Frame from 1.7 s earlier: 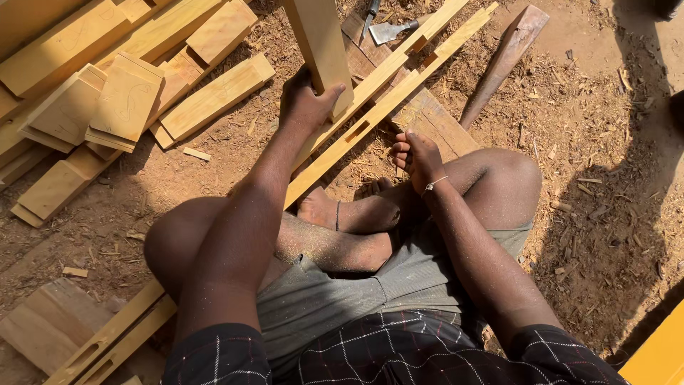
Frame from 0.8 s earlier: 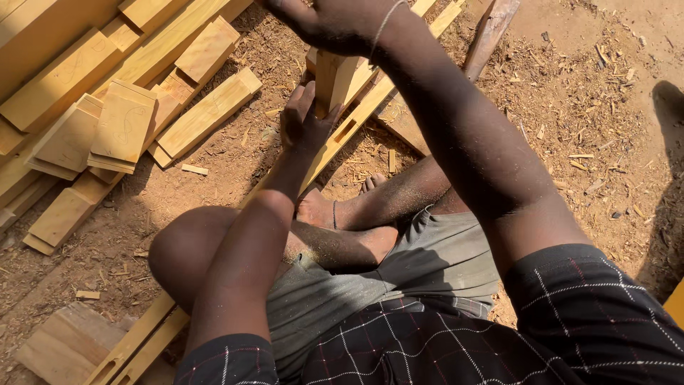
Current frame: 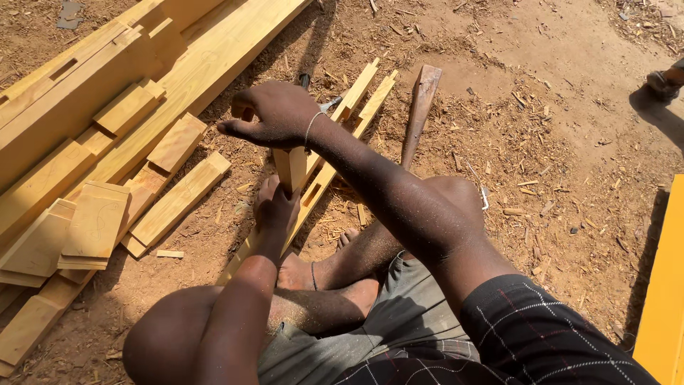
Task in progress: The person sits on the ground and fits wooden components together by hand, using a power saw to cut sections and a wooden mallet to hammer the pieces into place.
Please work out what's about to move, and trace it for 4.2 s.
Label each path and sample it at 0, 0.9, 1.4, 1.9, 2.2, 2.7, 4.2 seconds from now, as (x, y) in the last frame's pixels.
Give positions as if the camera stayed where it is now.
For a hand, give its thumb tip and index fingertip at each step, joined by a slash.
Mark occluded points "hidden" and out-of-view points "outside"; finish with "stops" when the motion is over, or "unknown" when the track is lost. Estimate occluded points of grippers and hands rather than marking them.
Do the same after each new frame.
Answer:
short wooden rail with tenon ends: (289, 160) (293, 161) (296, 157) (257, 146) (266, 153) (293, 152) (303, 127)
left hand: (299, 189)/(280, 183) (301, 188)/(284, 184) (299, 189)/(282, 180) (290, 185)/(279, 179) (294, 189)/(283, 176) (299, 190)/(293, 183) (309, 155)/(280, 114)

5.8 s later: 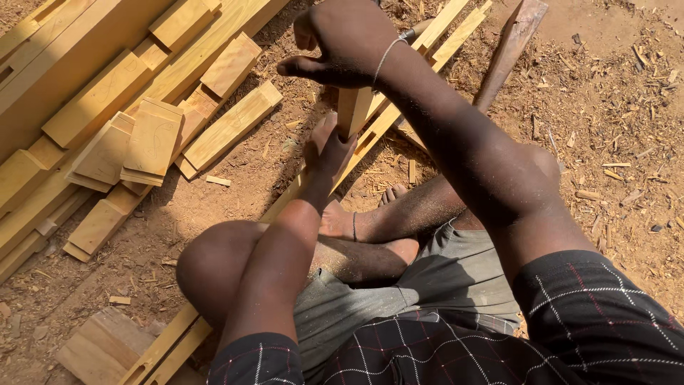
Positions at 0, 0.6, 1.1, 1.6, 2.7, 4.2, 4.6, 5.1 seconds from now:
short wooden rail with tenon ends: (354, 102) (349, 107) (354, 108) (356, 106) (347, 81) (349, 88) (340, 91) (351, 91)
right hand: (279, 64)/(299, 35) (272, 87)/(288, 49) (278, 70)/(294, 40) (280, 69)/(301, 42) (336, 116)/(367, 80) (413, 145)/(435, 116) outside (679, 125)/(674, 118)

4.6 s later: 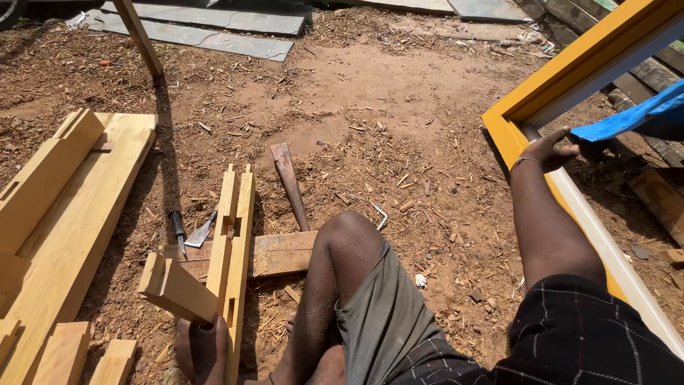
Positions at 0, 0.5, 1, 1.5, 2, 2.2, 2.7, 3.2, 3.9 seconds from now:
short wooden rail with tenon ends: (180, 291) (189, 284) (188, 292) (188, 290) (185, 288) (187, 283) (201, 264) (197, 256) (178, 284)
left hand: (220, 312)/(197, 318) (220, 308)/(200, 316) (221, 313)/(206, 323) (219, 312)/(204, 319) (215, 312)/(197, 320) (216, 310)/(200, 316) (220, 297)/(203, 300) (216, 297)/(198, 301) (212, 308)/(192, 315)
right hand: (567, 118)/(566, 132) (377, 152)/(374, 150) (263, 314)/(248, 302) (263, 310)/(252, 293) (258, 293)/(258, 279) (260, 292)/(259, 278) (268, 282)/(266, 273) (260, 283)/(261, 275) (258, 294)/(258, 284)

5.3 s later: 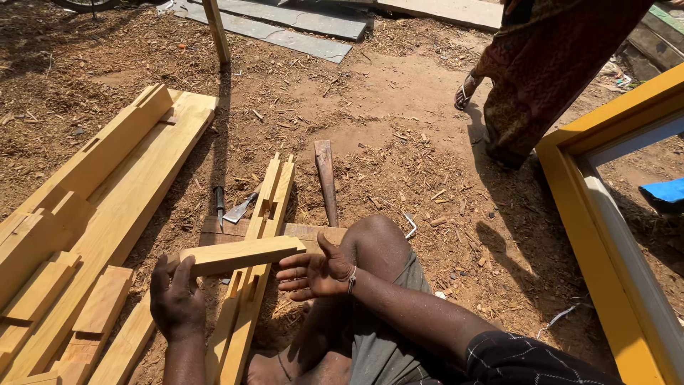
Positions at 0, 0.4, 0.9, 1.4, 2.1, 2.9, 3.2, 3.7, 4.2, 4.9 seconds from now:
short wooden rail with tenon ends: (235, 256) (222, 253) (249, 260) (183, 273) (213, 261) (233, 270) (232, 269) (238, 277) (239, 270) (237, 266)
left hand: (189, 279)/(191, 260) (171, 265)/(176, 255) (208, 275)/(223, 256) (205, 277)/(207, 276) (233, 278)/(210, 260) (254, 277)/(235, 264) (252, 272)/(231, 257) (259, 294)/(244, 288) (254, 304)/(234, 299) (253, 303)/(232, 303)
right hand: (320, 235)/(283, 270) (304, 241)/(293, 263) (305, 254)/(292, 270) (280, 292)/(281, 291) (276, 227)/(273, 231) (172, 251)/(178, 238) (148, 289)/(163, 266) (196, 238)/(202, 238) (264, 291)/(253, 278) (263, 289)/(260, 280)

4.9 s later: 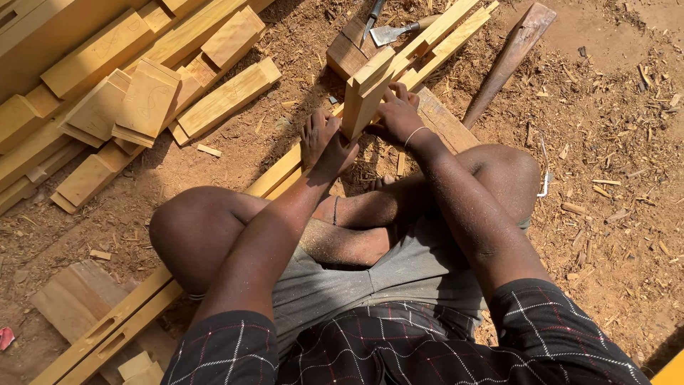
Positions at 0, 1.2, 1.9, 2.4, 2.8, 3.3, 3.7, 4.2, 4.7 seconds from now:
short wooden rail with tenon ends: (366, 94) (372, 91) (374, 93) (371, 95) (359, 111) (353, 113) (355, 110) (363, 106) (367, 112)

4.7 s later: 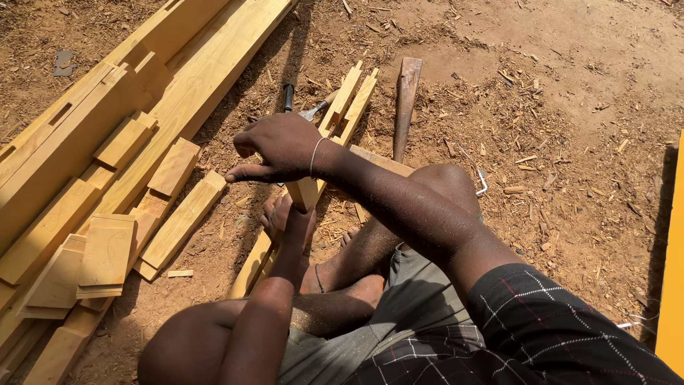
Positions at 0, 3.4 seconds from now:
short wooden rail with tenon ends: (300, 184) (295, 199)
left hand: (313, 205)/(295, 202) (282, 198)/(262, 207)
right hand: (229, 180)/(254, 157) (318, 197)/(334, 170)

